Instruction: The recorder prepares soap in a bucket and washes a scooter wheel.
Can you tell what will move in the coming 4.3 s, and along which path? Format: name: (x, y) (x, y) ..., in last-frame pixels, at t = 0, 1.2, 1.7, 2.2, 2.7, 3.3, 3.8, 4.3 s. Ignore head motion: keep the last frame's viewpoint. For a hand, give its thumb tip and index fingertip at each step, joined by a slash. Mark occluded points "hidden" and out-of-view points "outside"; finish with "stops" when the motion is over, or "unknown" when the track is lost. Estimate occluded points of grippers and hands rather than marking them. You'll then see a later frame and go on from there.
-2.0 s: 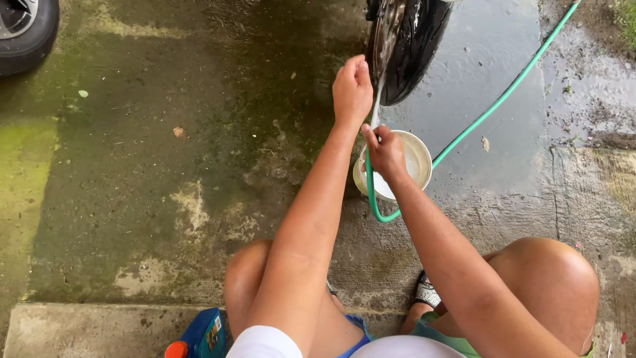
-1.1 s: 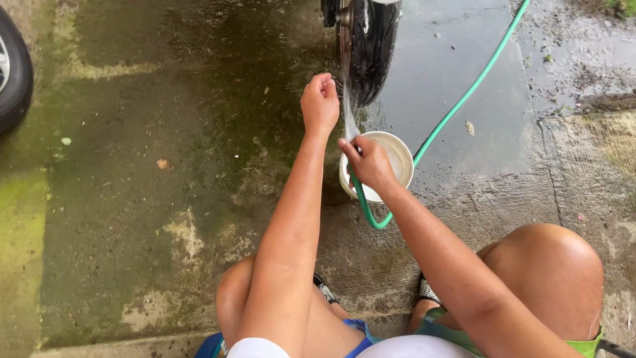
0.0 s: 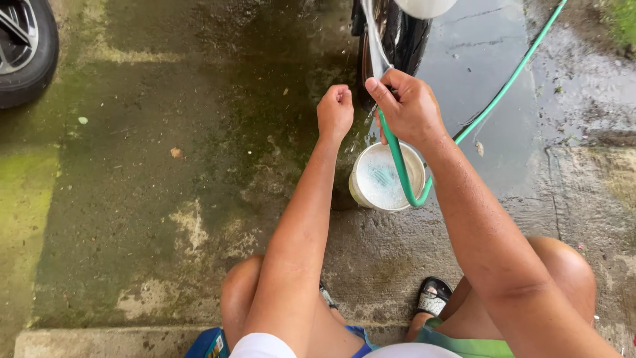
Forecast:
green garden hose: (414, 203) (477, 127) (484, 174) (485, 203) (486, 189) (483, 209) (465, 215) (464, 215)
left hand: (349, 88)/(347, 87) (397, 91)/(389, 88) (393, 112)/(383, 107) (388, 129)/(379, 120) (416, 102)/(410, 98) (395, 115)/(388, 111) (384, 129)/(376, 122) (380, 139)/(372, 131)
right hand: (369, 80)/(381, 100) outside (595, 2)/(567, 46) (537, 48)/(530, 73) (550, 12)/(540, 46) (495, 70)/(497, 95) (523, 80)/(520, 92) (465, 91)/(469, 111)

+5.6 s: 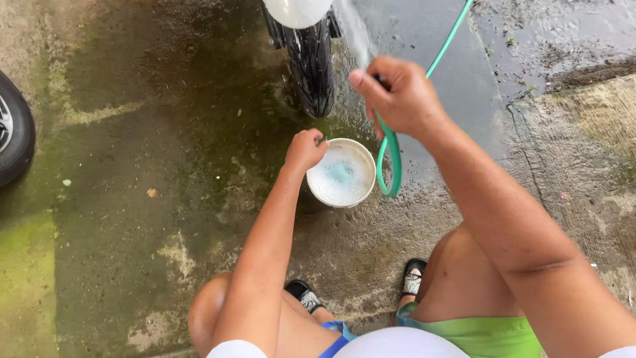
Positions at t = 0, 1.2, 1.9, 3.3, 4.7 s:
green garden hose: (391, 194) (411, 203) (386, 252) (380, 222) outside
left hand: (327, 144)/(319, 137) (319, 168)/(307, 156) (314, 166)/(309, 167) (340, 155)/(338, 154) (477, 183)/(468, 181)
right hand: (352, 77)/(367, 97) (448, 92)/(451, 78) (382, 228)/(388, 218) (314, 272)/(320, 265) (519, 149)/(524, 180)

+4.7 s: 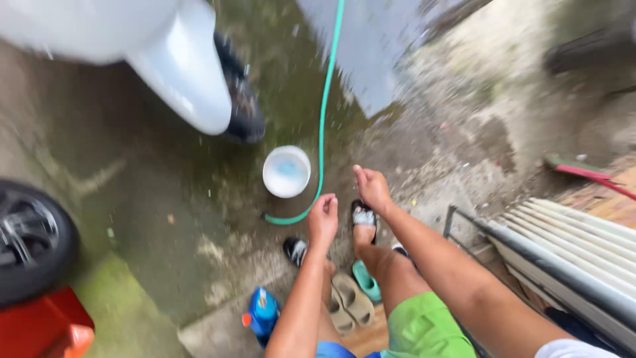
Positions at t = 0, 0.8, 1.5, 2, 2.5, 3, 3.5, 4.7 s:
left hand: (334, 198)/(333, 194) outside unknown
right hand: (354, 168)/(359, 185) outside unknown

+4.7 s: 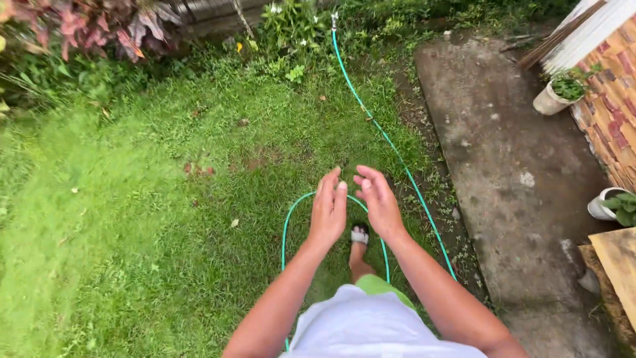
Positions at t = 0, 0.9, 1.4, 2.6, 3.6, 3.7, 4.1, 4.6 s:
left hand: (342, 183)/(338, 166) outside outside (333, 14)/(330, 16) (336, 14)/(332, 15) stops
right hand: (366, 181)/(360, 168) outside outside (337, 30)/(344, 32) (343, 31)/(341, 37) (345, 30)/(341, 35) (337, 28)/(343, 27) (347, 28)/(349, 30)

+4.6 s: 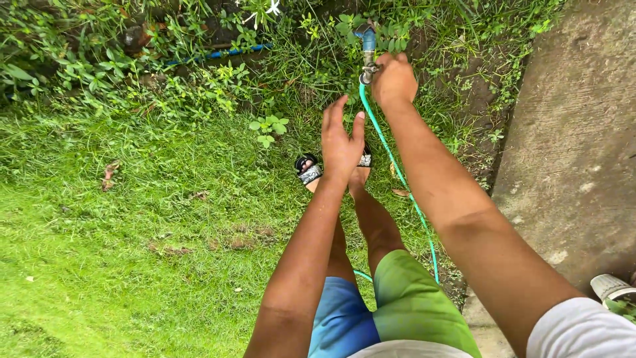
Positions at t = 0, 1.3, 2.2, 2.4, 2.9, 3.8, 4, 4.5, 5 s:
metal tap handle: (372, 69) (485, 295) hidden hidden hidden hidden hidden hidden hidden
left hand: (361, 114)/(345, 95) outside/(541, 318) outside outside outside outside outside outside outside
right hand: (384, 64)/(386, 66) (533, 344)/(550, 310) outside outside outside outside outside outside outside

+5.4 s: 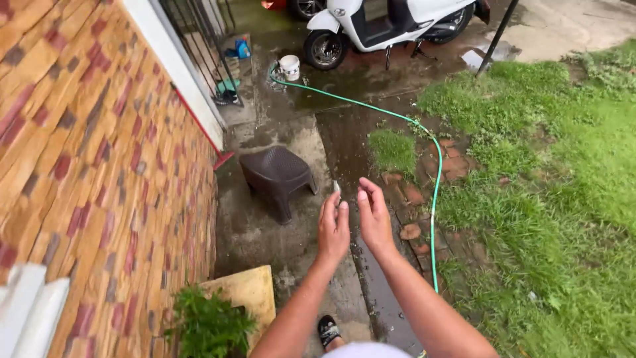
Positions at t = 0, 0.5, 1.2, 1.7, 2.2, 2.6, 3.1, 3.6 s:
left hand: (343, 197)/(337, 185) (320, 102)/(319, 96) (315, 40)/(314, 38) (296, 17)/(296, 18) outside outside outside outside
right hand: (361, 193)/(363, 179) (337, 101)/(340, 94) (323, 37)/(325, 33) (303, 12)/(306, 8) outside outside outside outside

